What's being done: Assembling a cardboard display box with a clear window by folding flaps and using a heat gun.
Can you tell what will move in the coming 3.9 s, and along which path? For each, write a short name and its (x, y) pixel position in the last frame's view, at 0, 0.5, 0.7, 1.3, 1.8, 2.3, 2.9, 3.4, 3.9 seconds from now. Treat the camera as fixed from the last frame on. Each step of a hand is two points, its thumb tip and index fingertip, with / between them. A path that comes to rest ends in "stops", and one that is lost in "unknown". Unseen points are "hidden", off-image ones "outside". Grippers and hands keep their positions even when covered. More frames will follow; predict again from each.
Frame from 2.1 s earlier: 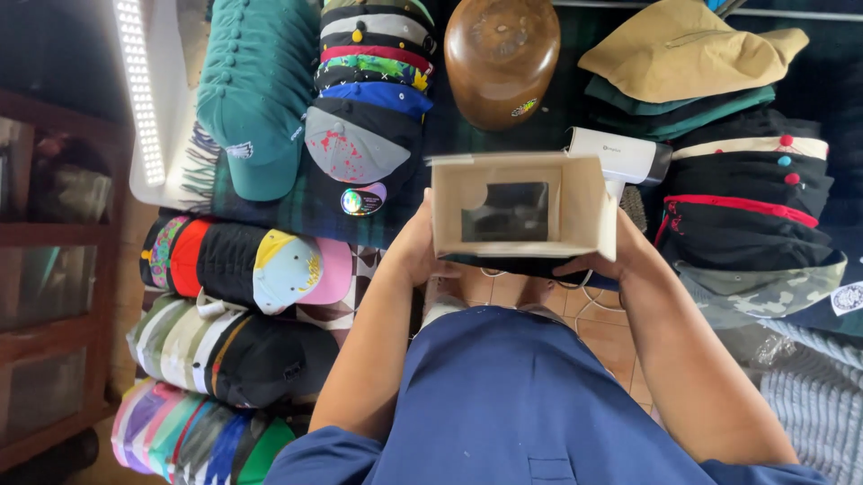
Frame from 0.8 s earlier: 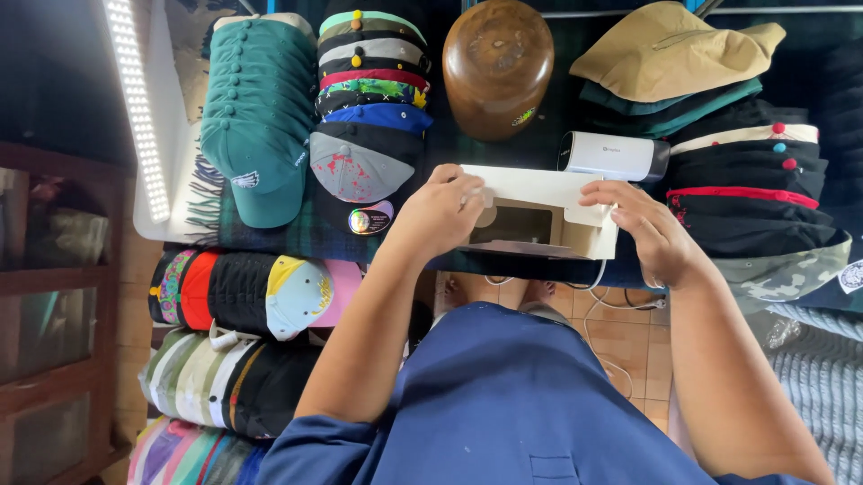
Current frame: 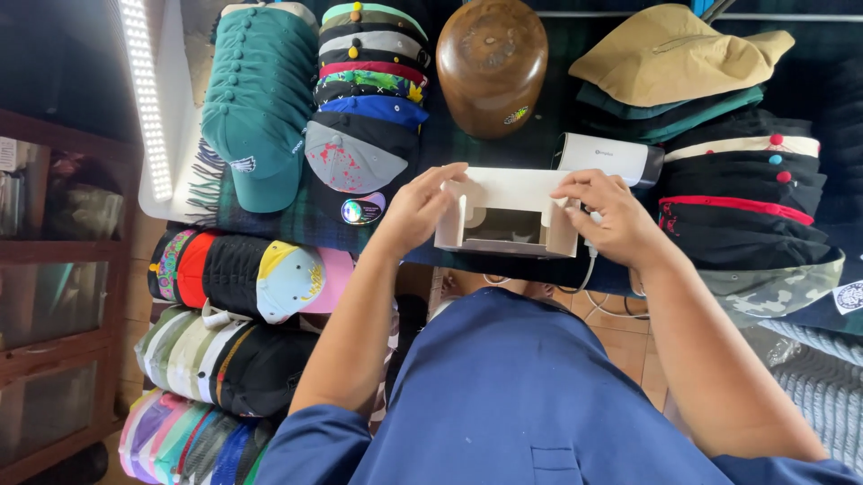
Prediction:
left hand: (447, 194)/(467, 175) (460, 193)/(459, 176) (494, 234)/(461, 181) (469, 235)/(469, 181) (478, 227)/(438, 156) (482, 230)/(451, 167) (484, 229)/(444, 162) (483, 226)/(442, 167) (474, 252)/(431, 173)
right hand: (569, 213)/(553, 192) (555, 206)/(550, 193) (560, 207)/(554, 194) (536, 225)/(566, 179) (534, 222)/(570, 156) (548, 245)/(542, 228) (539, 235)/(527, 216) (540, 233)/(532, 219) (534, 270)/(584, 176)

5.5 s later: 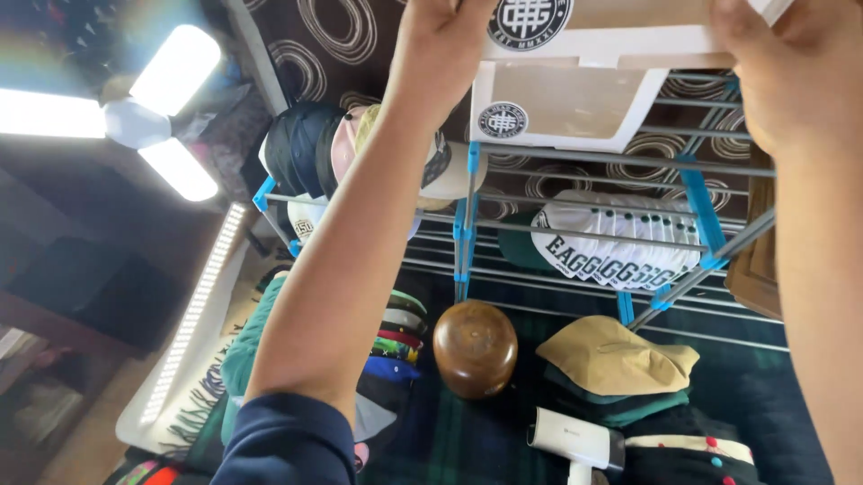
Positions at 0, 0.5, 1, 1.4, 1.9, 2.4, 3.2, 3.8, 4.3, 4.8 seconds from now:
white cardboard display box with window and round logo: (618, 27) (585, 5) outside outside (619, 133) (504, 471) (479, 473) (478, 481) (475, 484) outside
left hand: outside/(472, 9) (495, 6)/outside outside outside (470, 146)/(455, 40) outside/(412, 427) outside/(532, 463) outside/(533, 455) outside/(532, 449) outside/(527, 448)
right hand: (730, 14)/outside (654, 19)/(659, 5) outside outside (813, 213)/(830, 221) (576, 461)/(563, 428) (547, 470)/(542, 468) (551, 481)/(549, 463) (546, 476)/(546, 461) (557, 480)/(545, 468)

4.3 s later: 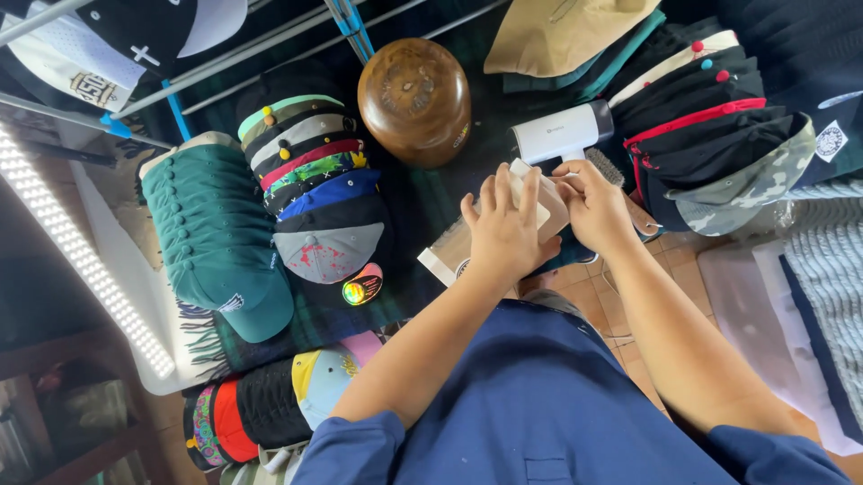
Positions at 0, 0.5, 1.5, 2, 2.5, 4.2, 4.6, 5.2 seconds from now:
white cardboard display box with window and round logo: (496, 234) (504, 233) (498, 231) (499, 232) (503, 232) (549, 133) hidden hidden
left hand: (561, 243)/(535, 172) (563, 238)/(532, 173) (545, 258)/(509, 185) (559, 266)/(510, 189) (570, 253)/(527, 178) (367, 247)/(356, 166) unknown
right hand: (559, 186)/(554, 173) (569, 183)/(554, 181) (548, 213)/(557, 190) (561, 201)/(562, 191) (565, 188)/(562, 187) (719, 146)/(711, 89) unknown

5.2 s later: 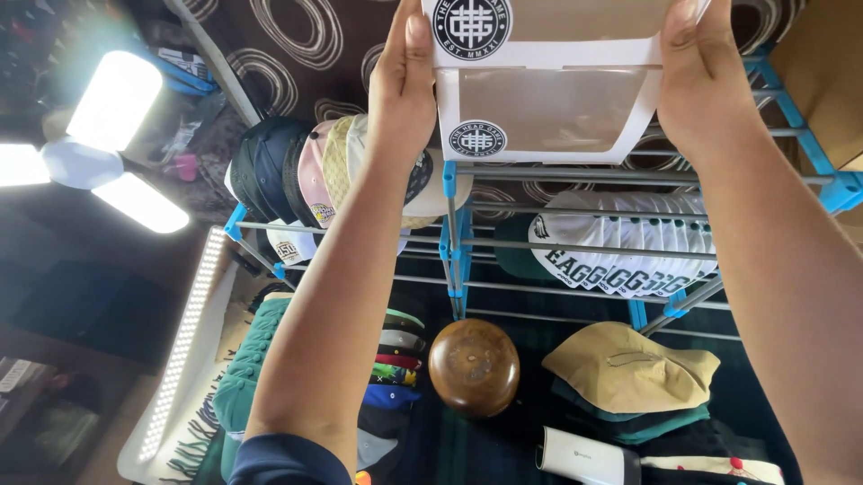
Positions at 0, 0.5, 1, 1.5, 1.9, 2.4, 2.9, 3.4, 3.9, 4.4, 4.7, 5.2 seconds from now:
white cardboard display box with window and round logo: (550, 30) (568, 14) (565, 34) (565, 34) (565, 34) (565, 34) (565, 34) (565, 34) (565, 34) hidden hidden hidden
left hand: (417, 23)/outside (449, 61)/(435, 17) (430, 151)/(426, 114) outside outside (857, 293)/(805, 243) (853, 290)/(781, 260) outside/(825, 325) outside outside outside/(617, 482) outside
right hand: (683, 9)/outside (674, 46)/(645, 91) (692, 136)/(706, 89) outside outside outside outside outside outside outside outside outside

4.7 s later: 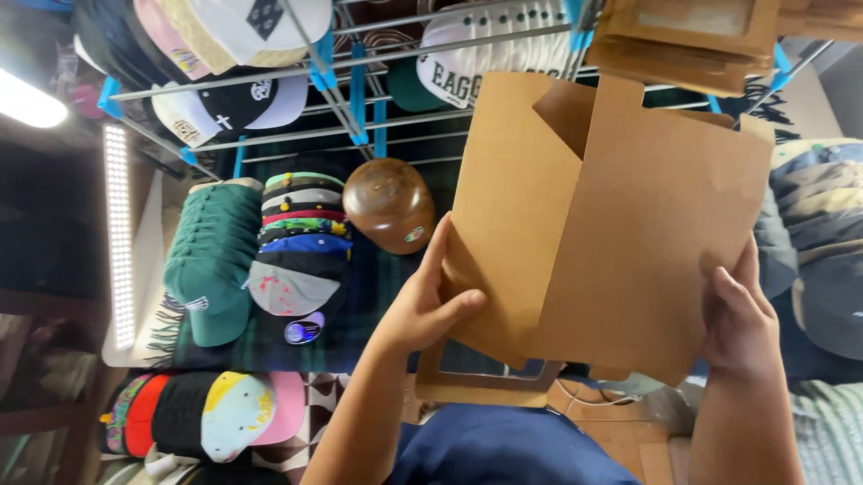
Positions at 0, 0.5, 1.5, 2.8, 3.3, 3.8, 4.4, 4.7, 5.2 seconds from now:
brown kraft display box with clear window: (600, 232) (423, 336) (452, 327) (406, 376) (384, 350) (409, 322) (412, 304) (422, 301) (405, 317)
left hand: (480, 299)/(450, 217) (328, 328)/(350, 286) (383, 321)/(411, 309) (341, 347)/(348, 359) (323, 349)/(331, 363) (355, 346)/(358, 367) (359, 365)/(343, 286) (373, 343)/(344, 271) (381, 383)/(353, 318)
right hand: (718, 275)/(724, 213) (543, 333)/(515, 313) (514, 335)/(509, 328) (485, 406)/(477, 293) (470, 404)/(462, 307) (467, 345)/(468, 280) (487, 334)/(470, 286) (494, 336)/(480, 286) (509, 316)/(521, 241)

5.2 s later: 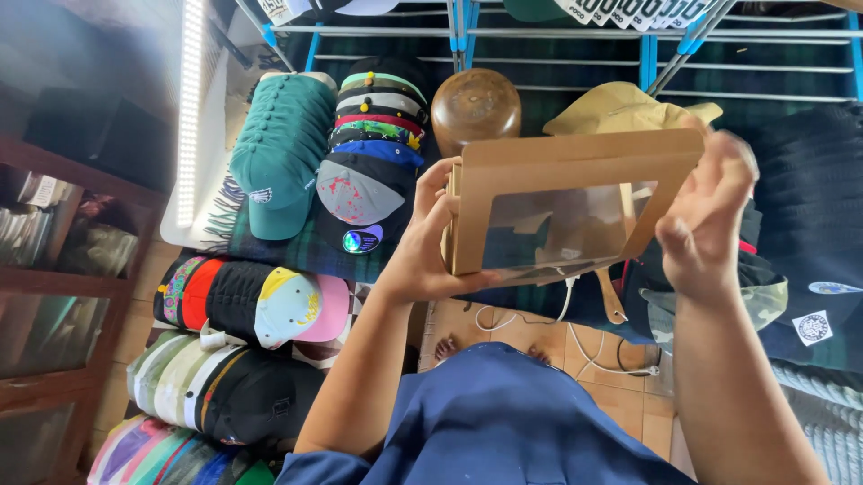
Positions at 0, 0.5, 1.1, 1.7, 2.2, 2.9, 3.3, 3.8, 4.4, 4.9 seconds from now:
brown kraft display box with clear window: (560, 209) (539, 247) (546, 268) (541, 281) (540, 279) (542, 278) (548, 278) (550, 278) (564, 294) (555, 303)
left hand: (500, 280)/(482, 208) (505, 310)/(488, 245) (514, 334)/(491, 261) (534, 358)/(507, 294) (539, 363)/(520, 305) (538, 374)/(514, 312) (538, 373)/(513, 300) (541, 369)/(548, 308) (535, 371)/(529, 280) (535, 377)/(528, 282)
right hand: (668, 230)/(707, 147) (647, 205)/(632, 205) (606, 241)/(606, 227) (618, 256)/(609, 240) (619, 260)/(615, 252) (621, 268)/(612, 255) (621, 255)/(603, 235) (626, 249)/(607, 243) (604, 270)/(601, 236) (591, 274)/(585, 253)

